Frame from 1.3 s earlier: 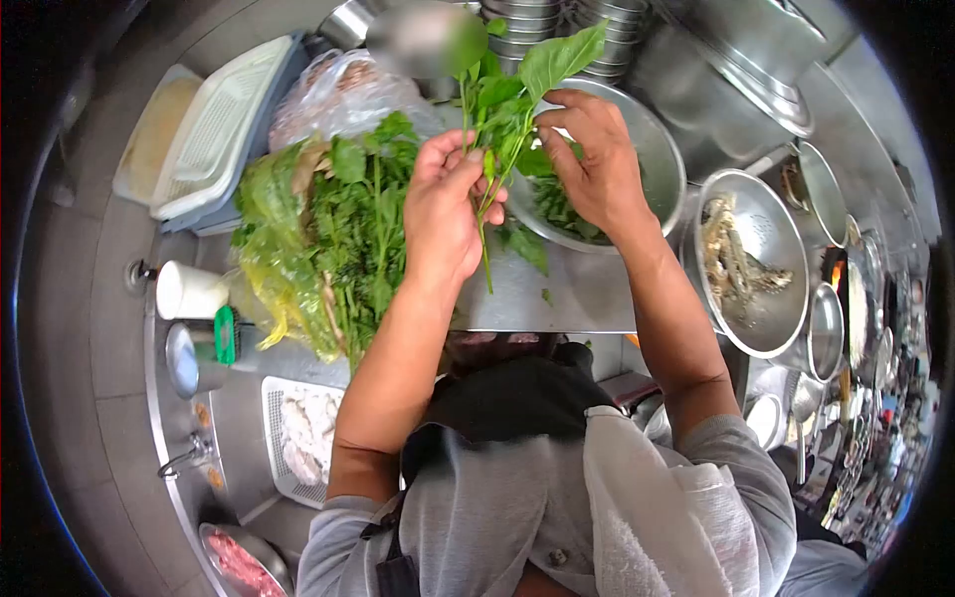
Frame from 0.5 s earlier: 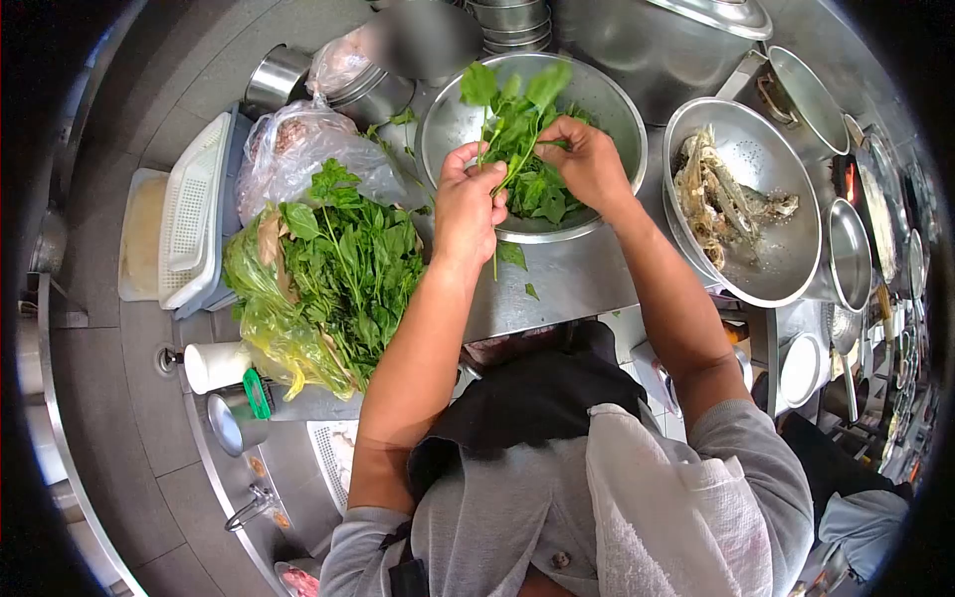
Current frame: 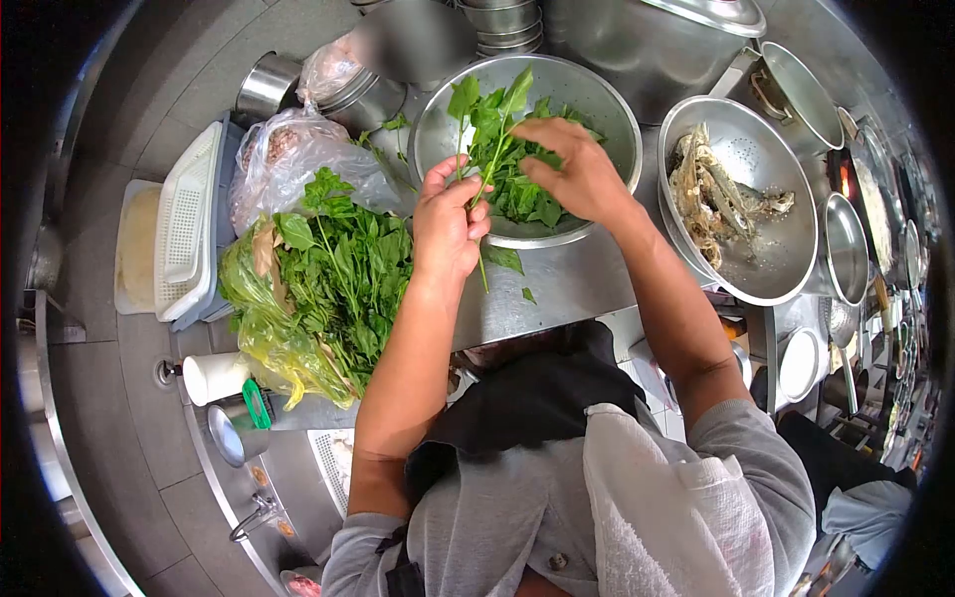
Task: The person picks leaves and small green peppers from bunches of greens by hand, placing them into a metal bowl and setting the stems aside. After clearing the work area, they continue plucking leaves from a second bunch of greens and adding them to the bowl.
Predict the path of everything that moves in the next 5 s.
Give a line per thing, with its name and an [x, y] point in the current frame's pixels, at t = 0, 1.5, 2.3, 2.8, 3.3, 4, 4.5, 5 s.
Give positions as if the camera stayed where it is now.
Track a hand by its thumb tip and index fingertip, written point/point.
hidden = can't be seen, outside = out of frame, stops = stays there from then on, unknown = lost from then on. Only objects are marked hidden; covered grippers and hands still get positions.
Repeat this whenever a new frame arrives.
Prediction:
leafy pepper sprig: [486, 146] [454, 161] [471, 190] [456, 204] [454, 207] [457, 226] [464, 223] [475, 227]
left hand: [477, 176]/[462, 159] [461, 212]/[434, 181] [459, 230]/[445, 198] [445, 246]/[431, 212] [442, 254]/[428, 222] [447, 269]/[440, 237] [455, 271]/[445, 235] [450, 275]/[451, 238]
right hand: [531, 163]/[519, 132] [560, 127]/[555, 102] [560, 118]/[552, 104] [492, 152]/[476, 144] [507, 135]/[479, 105] [552, 118]/[542, 94] [503, 184]/[482, 171] [507, 142]/[498, 137]

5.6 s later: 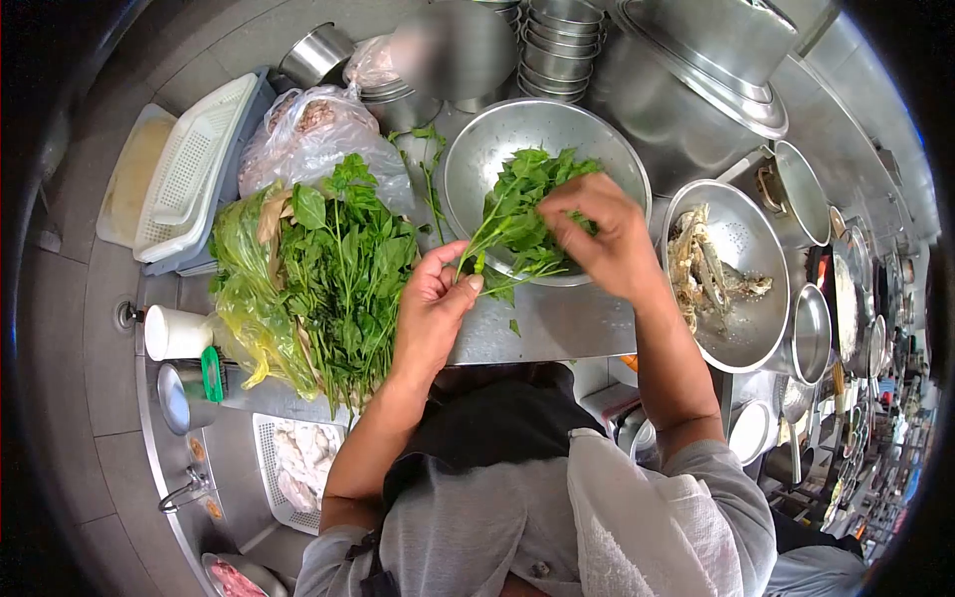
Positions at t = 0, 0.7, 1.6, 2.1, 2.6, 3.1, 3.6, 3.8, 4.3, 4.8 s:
leafy pepper sprig: [492, 246] [501, 245] [485, 234] [490, 241] [481, 249] [464, 293] stops
large bunch of leafy pepper stems: hidden hidden hidden hidden hidden hidden [224, 229] [253, 226] [141, 284] [154, 271]
left hand: [481, 276]/[467, 244] [488, 275]/[486, 252] [477, 256]/[494, 244] [480, 261]/[501, 247] [464, 269]/[475, 255] [389, 296]/[362, 273] [245, 287]/[247, 276] [260, 274]/[262, 263] [165, 312]/[163, 297] [142, 279]/[156, 260]
right hand: [554, 228]/[543, 201] [543, 207]/[538, 196] [551, 214]/[548, 201] [569, 198]/[570, 181] [560, 226]/[556, 215] [483, 310]/[465, 282] [444, 295]/[436, 257] [399, 311]/[378, 274] [376, 310]/[359, 285] [374, 312]/[347, 271]

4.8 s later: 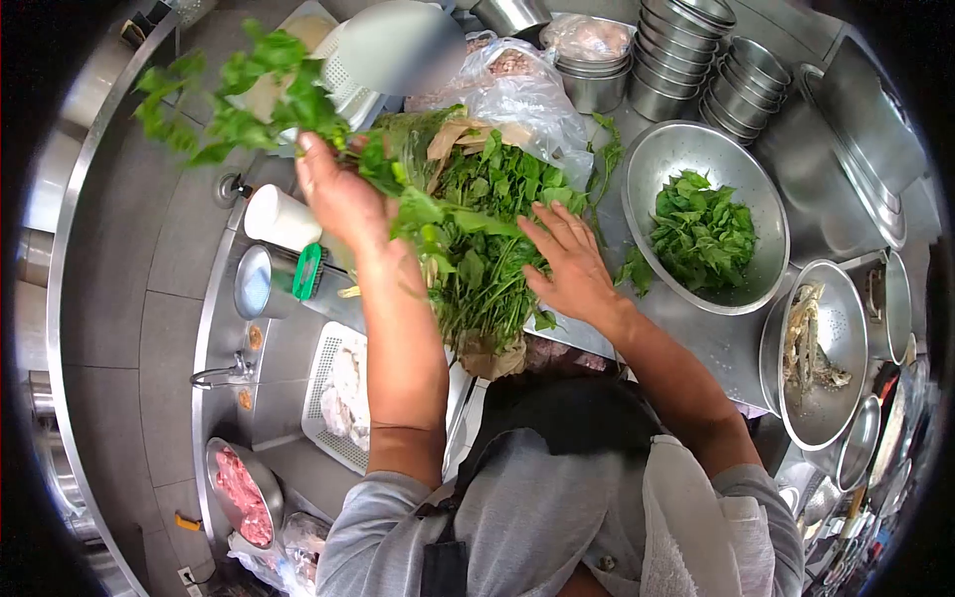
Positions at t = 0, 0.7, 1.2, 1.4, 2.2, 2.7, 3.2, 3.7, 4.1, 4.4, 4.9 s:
large bunch of leafy pepper stems: [321, 134] [568, 182] [623, 195] [625, 208] [630, 228] [626, 246] [619, 258] [624, 262] [624, 267] [614, 264] [624, 262]
left hand: [304, 136]/[325, 125] [550, 190]/[559, 183] [602, 213]/[608, 210] [612, 222]/[620, 221] [609, 242]/[603, 245] [596, 270]/[597, 271] [593, 279]/[611, 280] [597, 278]/[602, 276] [592, 281]/[595, 277] [580, 283]/[584, 281] [585, 282]/[587, 299]
right hand: [532, 267]/[523, 218] [685, 230]/[684, 211] [679, 228]/[681, 210] [690, 241]/[694, 228] [674, 224]/[667, 220] [700, 234]/[701, 226] [694, 232]/[689, 211] [748, 216]/[749, 201] [724, 220]/[722, 202] [704, 238]/[701, 221] [725, 218]/[714, 181]

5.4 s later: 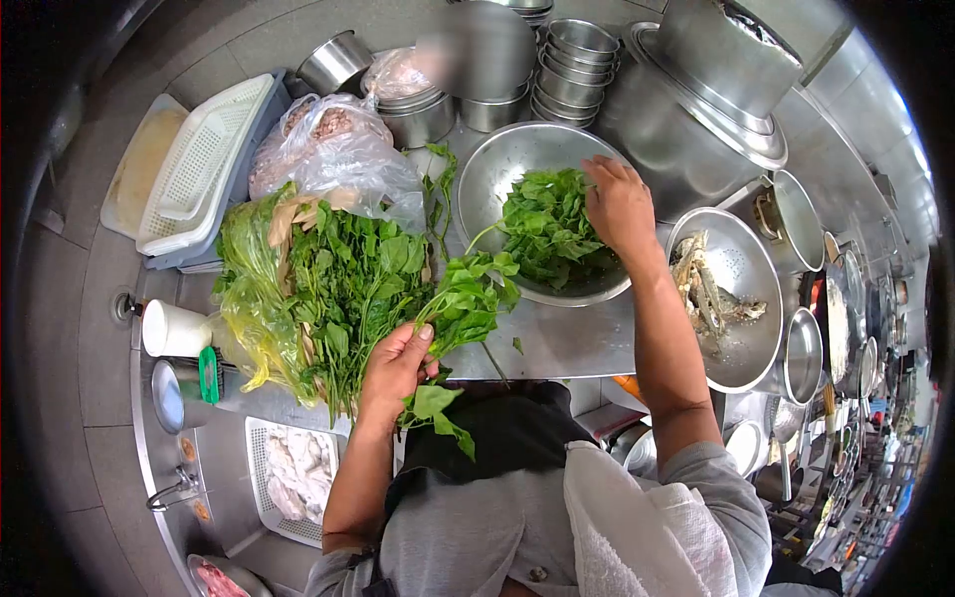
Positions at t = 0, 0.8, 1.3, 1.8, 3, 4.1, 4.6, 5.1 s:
large bunch of leafy pepper stems: [460, 303] [464, 287] [462, 283] [476, 273] [496, 266] [448, 274] [437, 262] [437, 267]
left hand: [426, 324]/[437, 330] [437, 309]/[445, 304] [441, 302]/[449, 295] [465, 291]/[469, 274] [490, 279]/[484, 253] [451, 286]/[456, 269] [444, 285]/[428, 258] [430, 287]/[432, 278]
right hand: [590, 182]/[584, 165] [510, 227]/[504, 227] [585, 202]/[589, 180] [522, 252]/[516, 237] [530, 256]/[523, 237] [516, 282]/[506, 254] [487, 305]/[481, 291] [542, 251]/[543, 225]

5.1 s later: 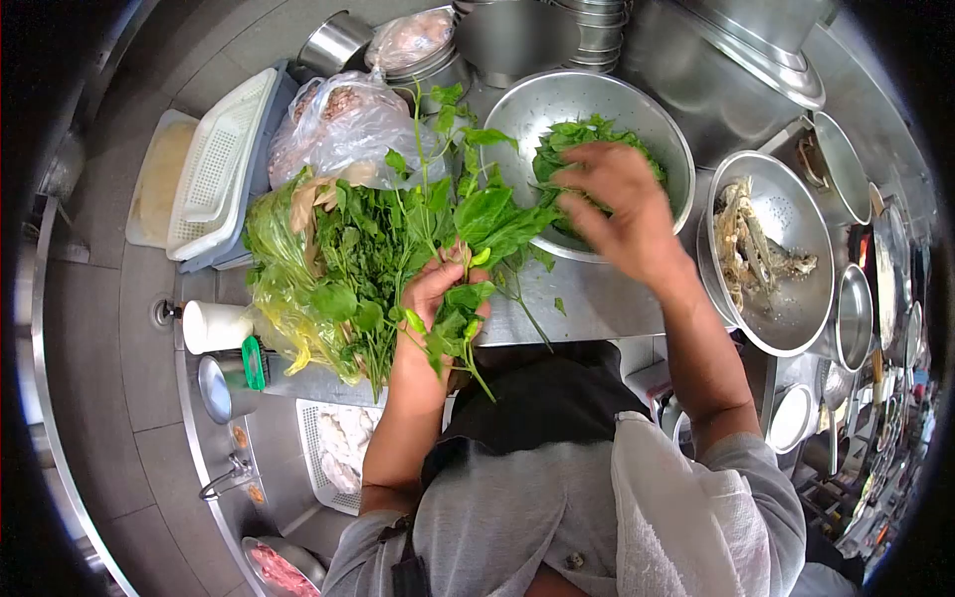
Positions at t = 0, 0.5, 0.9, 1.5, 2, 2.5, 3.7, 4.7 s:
large bunch of leafy pepper stems: [463, 231] [446, 243] [464, 245] [457, 238] [465, 227] [471, 235] [443, 210] [443, 210]
broad-leaved pepper sprigs: hidden hidden hidden hidden hidden hidden [362, 266] [363, 225]
left hand: [454, 254]/[457, 244] [447, 266]/[468, 237] [477, 258]/[475, 236] [469, 262]/[476, 238] [480, 256]/[481, 233] [492, 265]/[489, 238] [403, 287]/[387, 274] [403, 287]/[397, 280]
right hand: [569, 205]/[566, 176] [539, 224]/[537, 214] [523, 249]/[500, 226] [601, 156]/[598, 130] [591, 160]/[591, 144] [522, 156]/[517, 153] [585, 249]/[586, 226] [414, 288]/[420, 275]

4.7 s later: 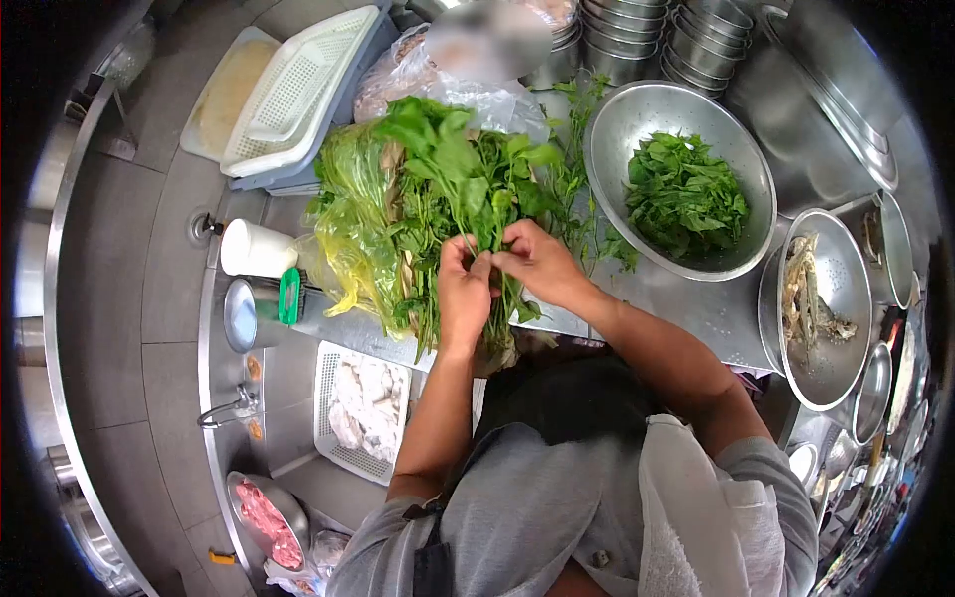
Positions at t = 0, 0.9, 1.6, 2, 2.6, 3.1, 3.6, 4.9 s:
broad-leaved pepper sprigs: [460, 179] [405, 174] [557, 150] [574, 147] [581, 161] [604, 159] [591, 169] [594, 175]
left hand: [488, 252]/[481, 242] [399, 239]/[412, 231] [559, 219]/[556, 221] [581, 224]/[575, 223] [574, 244]/[569, 240] [596, 244]/[590, 238] [578, 254]/[572, 247] [577, 254]/[577, 246]
right hand: [498, 255]/[505, 244] [530, 260]/[523, 230] [724, 180]/[728, 159] [649, 208]/[653, 197] [689, 172]/[689, 156] [695, 168]/[697, 158] [687, 191]/[686, 178] [670, 203]/[670, 194]

